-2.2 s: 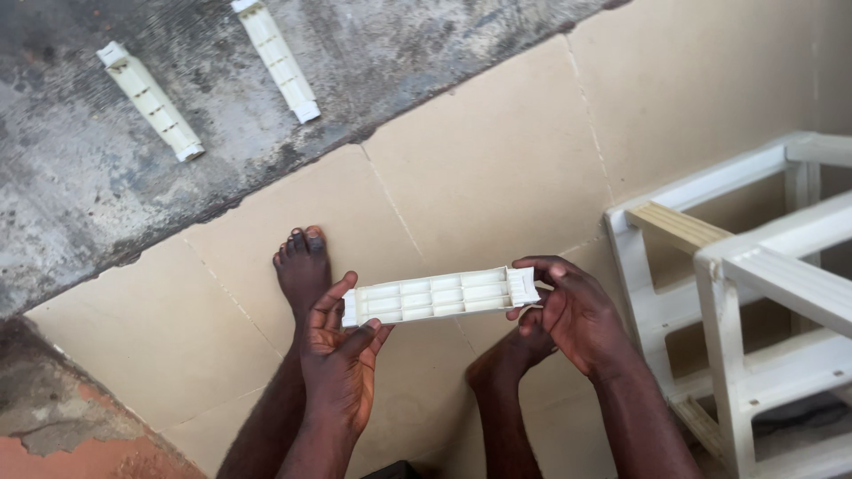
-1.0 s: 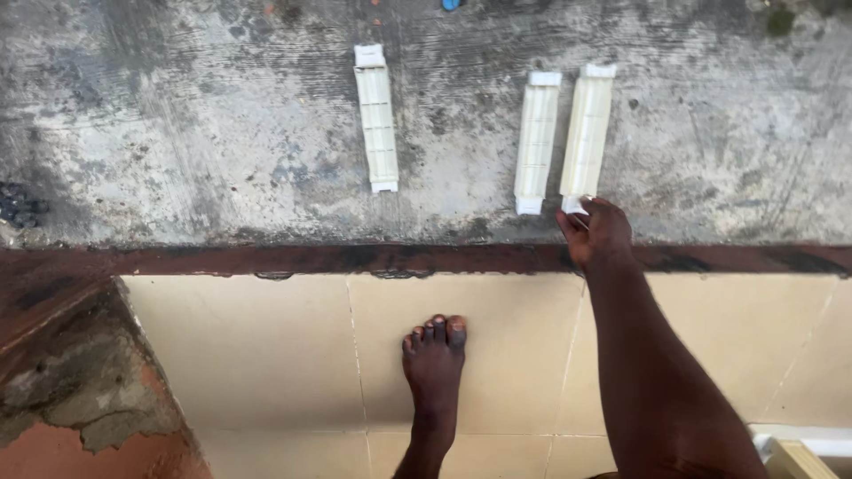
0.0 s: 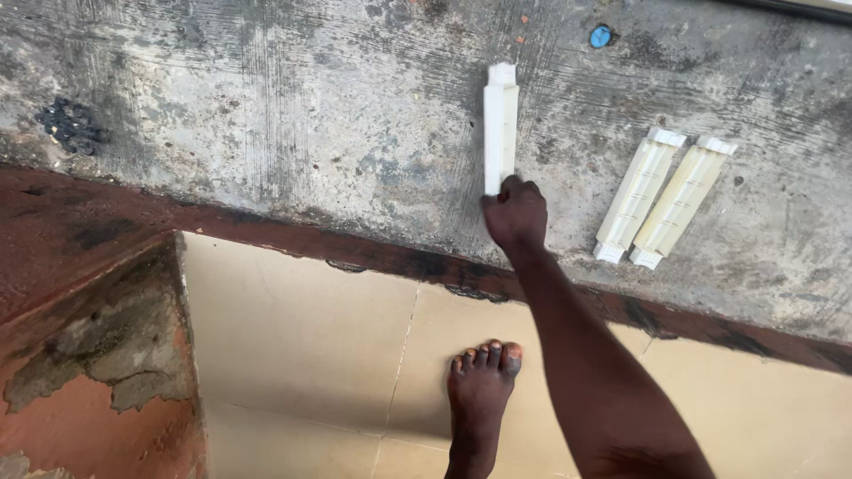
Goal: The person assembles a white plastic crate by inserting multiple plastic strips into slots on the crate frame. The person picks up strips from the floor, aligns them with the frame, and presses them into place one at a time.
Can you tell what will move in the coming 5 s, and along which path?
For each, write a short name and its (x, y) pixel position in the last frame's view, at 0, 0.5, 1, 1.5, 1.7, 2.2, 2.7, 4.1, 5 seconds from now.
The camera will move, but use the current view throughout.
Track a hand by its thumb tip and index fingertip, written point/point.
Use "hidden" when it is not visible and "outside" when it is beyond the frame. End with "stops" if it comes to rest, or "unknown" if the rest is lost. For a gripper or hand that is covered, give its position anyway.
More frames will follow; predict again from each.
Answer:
white ribbed plastic strip: (501, 130) (605, 253) outside outside outside outside outside outside outside
left hand: (505, 346)/(501, 352) (502, 348)/(499, 348) outside/(542, 444) outside outside outside outside outside outside
right hand: (489, 201)/(502, 199) (667, 305)/(610, 279) outside outside outside outside outside outside outside

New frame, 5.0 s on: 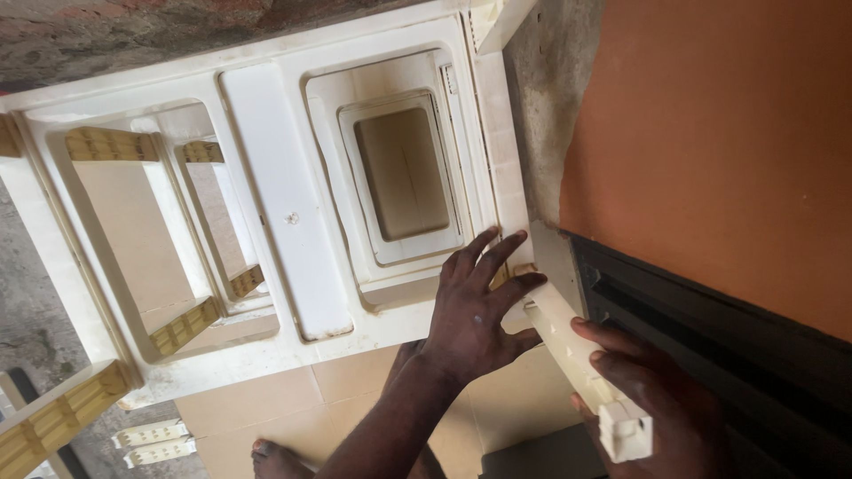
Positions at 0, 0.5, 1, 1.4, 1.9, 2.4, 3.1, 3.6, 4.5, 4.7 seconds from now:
white ribbed plastic strip: (580, 359) (550, 353) (552, 348) (544, 345) (540, 343) (542, 364) (576, 392) (576, 382) (549, 344) (514, 333)
left hand: (537, 337)/(538, 279) (511, 347)/(521, 291) (511, 340)/(521, 291) (508, 336)/(516, 287) (504, 332)/(513, 289) (506, 347)/(511, 290) (520, 361)/(532, 318) (518, 355)/(529, 309) (509, 322)/(514, 273) (498, 323)/(503, 271)
right hand: (575, 399)/(596, 363) (540, 375)/(556, 330) (547, 374)/(552, 313) (532, 367)/(552, 321) (530, 365)/(543, 326) (527, 385)/(554, 361) (558, 364)/(577, 355) (559, 353)/(579, 347) (554, 403)/(592, 326) (582, 358)/(576, 315)

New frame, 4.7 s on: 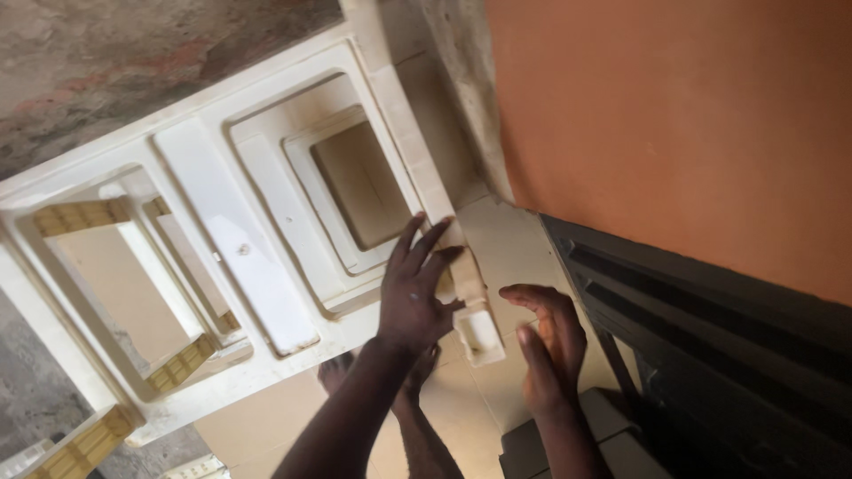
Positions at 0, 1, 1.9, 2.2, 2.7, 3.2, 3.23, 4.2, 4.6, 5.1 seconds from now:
white ribbed plastic strip: (473, 309) (422, 316) (519, 324) (525, 314) (543, 303) (608, 288) (608, 288) (542, 254) (507, 272) (502, 285)
left hand: (460, 300)/(459, 249) (444, 279)/(441, 238) (505, 310)/(500, 271) (499, 309)/(507, 260) (416, 336)/(411, 298) (294, 474)/(290, 457) (291, 476)/(287, 459) (496, 290)/(499, 220) (489, 283)/(492, 234) (485, 286)/(495, 238)
right hand: (521, 324)/(522, 286) (420, 321)/(422, 298) (512, 338)/(503, 296) (521, 323)/(519, 289) (556, 313)/(546, 298) (647, 380)/(672, 329) (649, 386)/(673, 339) (559, 226)/(549, 245) (491, 239)/(484, 262) (480, 263)/(472, 276)

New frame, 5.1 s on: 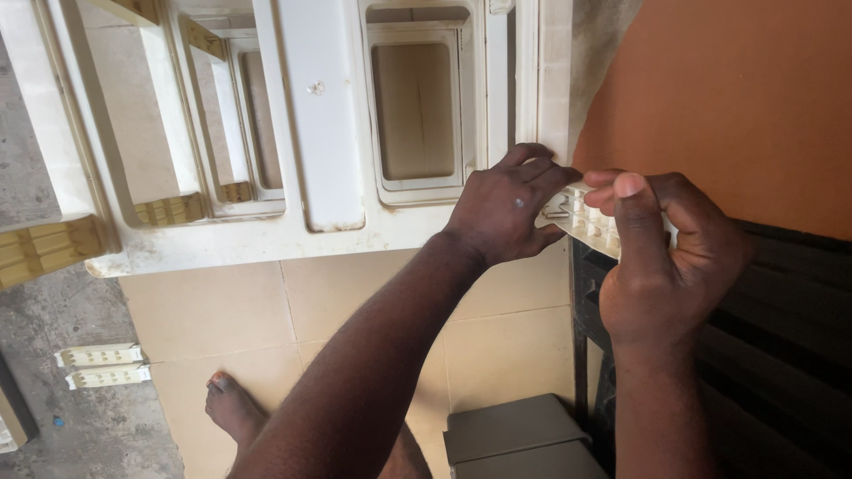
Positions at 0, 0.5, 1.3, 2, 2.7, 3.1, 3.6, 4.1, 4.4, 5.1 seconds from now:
white ribbed plastic strip: (602, 224) outside stops
left hand: (559, 234)/(576, 173) (576, 234)/(585, 151) (273, 467)/(256, 445) outside (253, 460)/(255, 465) (263, 452)/(264, 457) (267, 453)/(264, 452) outside outside outside
right hand: (633, 171)/(603, 197) (795, 316)/(766, 238) (368, 401)/(369, 396) (227, 447)/(233, 443) (155, 390)/(149, 375) (144, 368)/(135, 356) outside outside outside unknown

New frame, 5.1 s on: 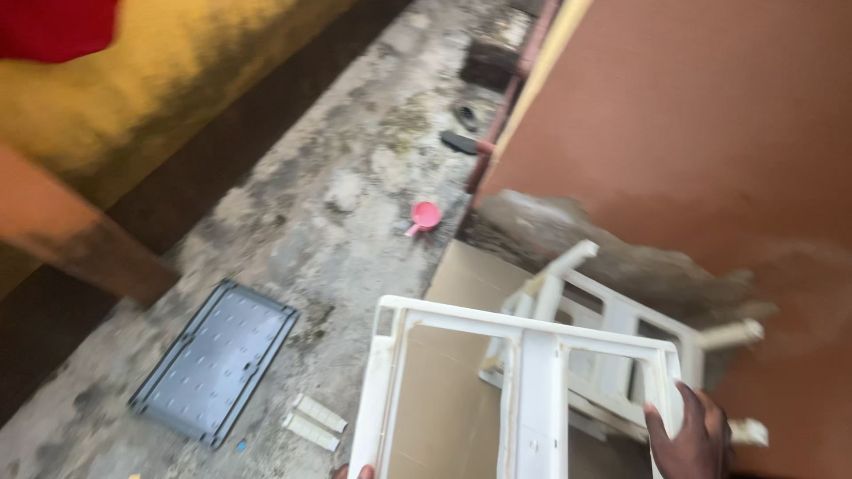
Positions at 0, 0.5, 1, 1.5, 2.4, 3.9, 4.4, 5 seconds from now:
white plastic frame panel with two openings: (532, 412) (619, 416) (633, 373) (619, 325) (611, 313) (653, 274) (652, 272) (654, 282)
left hand: (382, 453)/(379, 446) (474, 382)/(468, 392) (537, 319)/(510, 314) (537, 272)/(510, 268) (529, 263)/(501, 253) (552, 225)/(564, 210) (549, 227)/(560, 212) (525, 253)/(541, 249)
right hand: (647, 406)/(675, 384) (728, 458)/(746, 456) (714, 417)/(736, 420) (695, 383)/(716, 391) (679, 380)/(720, 394) (593, 227)/(582, 207) (557, 226)/(577, 204) (565, 230)/(583, 204)

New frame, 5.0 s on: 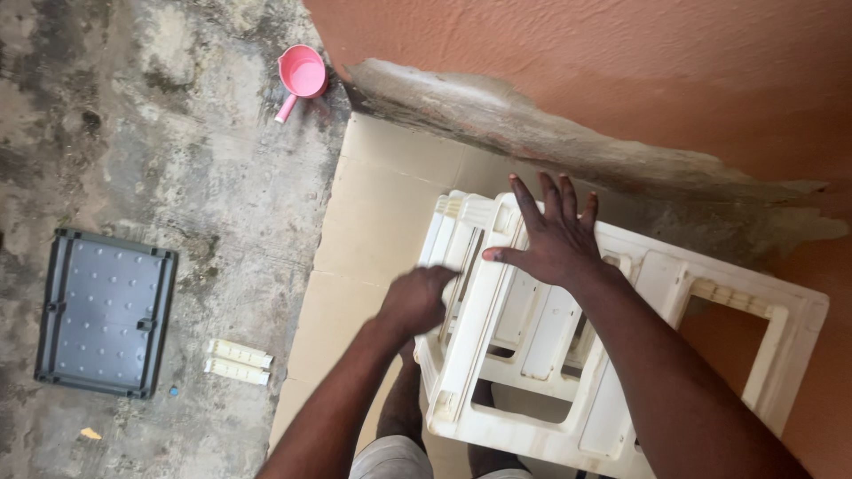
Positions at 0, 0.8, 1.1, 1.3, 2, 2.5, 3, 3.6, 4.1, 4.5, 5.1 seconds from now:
white ribbed plastic strip: (644, 421) (644, 421) (644, 421) (644, 421) (644, 421) (644, 421) (644, 421) (657, 295) (667, 299) (664, 300) (671, 302)
white plastic frame panel with two openings: (632, 349) (607, 348) (600, 349) (597, 351) (601, 346) (566, 310) (516, 270) (516, 252) (523, 257) stops
left hand: (433, 300)/(458, 273) (407, 379)/(430, 350) (408, 379)/(427, 352) (407, 381)/(426, 353) (404, 378)/(424, 344) (358, 382)/(369, 344) (520, 354)/(537, 337) (599, 339)/(598, 296) stops
right hand: (485, 258)/(513, 174) (431, 423)/(456, 336) (430, 422)/(454, 335) (429, 421)/(452, 338) (424, 415)/(448, 336) (413, 423)/(429, 352) (588, 342)/(594, 338) (579, 298)/(581, 271) (587, 299)/(592, 279) stops

